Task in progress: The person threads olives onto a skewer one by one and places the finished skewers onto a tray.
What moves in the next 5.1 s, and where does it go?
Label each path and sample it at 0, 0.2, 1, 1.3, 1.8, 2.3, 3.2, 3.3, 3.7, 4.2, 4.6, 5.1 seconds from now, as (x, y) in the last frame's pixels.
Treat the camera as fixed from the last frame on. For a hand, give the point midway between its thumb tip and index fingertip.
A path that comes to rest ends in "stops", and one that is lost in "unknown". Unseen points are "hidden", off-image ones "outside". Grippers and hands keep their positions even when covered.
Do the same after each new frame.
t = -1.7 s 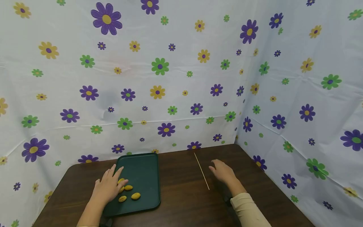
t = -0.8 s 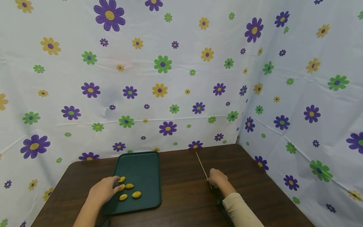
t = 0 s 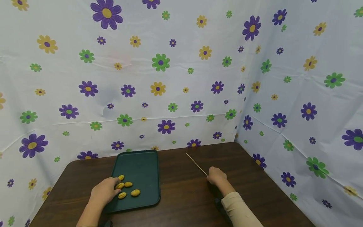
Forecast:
wooden skewer: (200, 168) (200, 165) (193, 159) (190, 160) (186, 162) (183, 165) (180, 167) (180, 167) (179, 167) (177, 167) (175, 167) (174, 168)
yellow-green olive: (120, 185) (120, 186) (123, 181) (127, 177) (133, 176) (135, 177) (140, 174) (140, 174) (143, 173) (145, 172) stops
left hand: (119, 190) (119, 190) (122, 186) (126, 182) (132, 181) (135, 181) (140, 179) (140, 178) (143, 176) (145, 176) stops
right hand: (210, 180) (212, 178) (211, 168) (209, 165) (206, 165) (203, 167) (201, 168) (201, 168) (200, 167) (198, 167) (197, 167) (195, 168)

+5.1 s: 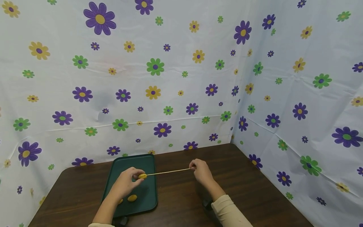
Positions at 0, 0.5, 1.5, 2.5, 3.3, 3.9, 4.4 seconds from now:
wooden skewer: (171, 172) (170, 171) (168, 172) (166, 173) (165, 174) stops

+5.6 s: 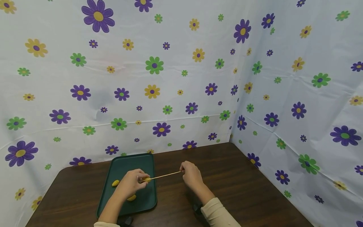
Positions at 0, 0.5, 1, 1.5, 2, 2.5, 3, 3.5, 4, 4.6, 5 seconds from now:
wooden skewer: (161, 177) (160, 177) (160, 178) (159, 178) (158, 179) (158, 179) (158, 179) (157, 180) (156, 180) stops
left hand: (147, 183) (148, 184) (148, 184) (149, 185) (149, 184) (150, 185) (150, 185) (151, 185) (153, 186) stops
right hand: (183, 175) (182, 175) (182, 176) (182, 177) (181, 177) (180, 178) (179, 178) (178, 179) stops

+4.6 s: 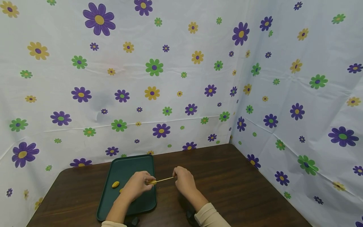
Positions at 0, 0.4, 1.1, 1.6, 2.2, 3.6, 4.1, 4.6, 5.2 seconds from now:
wooden skewer: (154, 182) (154, 182) (152, 183) (152, 184) (151, 184) (158, 181) (165, 178) stops
yellow-green olive: (152, 182) (153, 182) (154, 183) (155, 183) (156, 183) (165, 180) (173, 178) stops
left hand: (154, 186) (154, 187) (155, 187) (156, 187) (157, 187) (140, 176) (123, 187) (123, 193) (125, 190)
right hand: (176, 180) (176, 181) (175, 182) (174, 183) (172, 183) (179, 182) (187, 180) stops

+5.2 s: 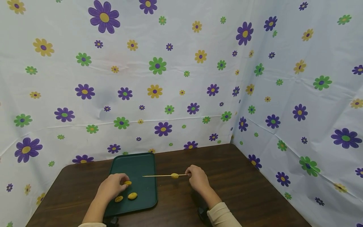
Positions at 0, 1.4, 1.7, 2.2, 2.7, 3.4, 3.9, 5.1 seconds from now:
yellow-green olive: (128, 183) (138, 180) (138, 180) (140, 180) (141, 181) (144, 182) (144, 183) (147, 183)
left hand: (126, 187) (136, 185) (138, 185) (140, 184) (141, 185) (143, 186) (144, 187) (147, 187)

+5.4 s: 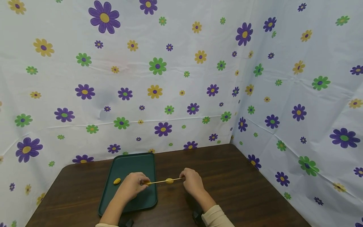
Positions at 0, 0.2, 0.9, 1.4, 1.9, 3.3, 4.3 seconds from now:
yellow-green olive: (147, 183) (147, 183) (150, 183) (150, 183) (151, 184) (155, 184) (157, 182)
left hand: (147, 187) (148, 187) (150, 187) (151, 187) (151, 188) (155, 188) (145, 186)

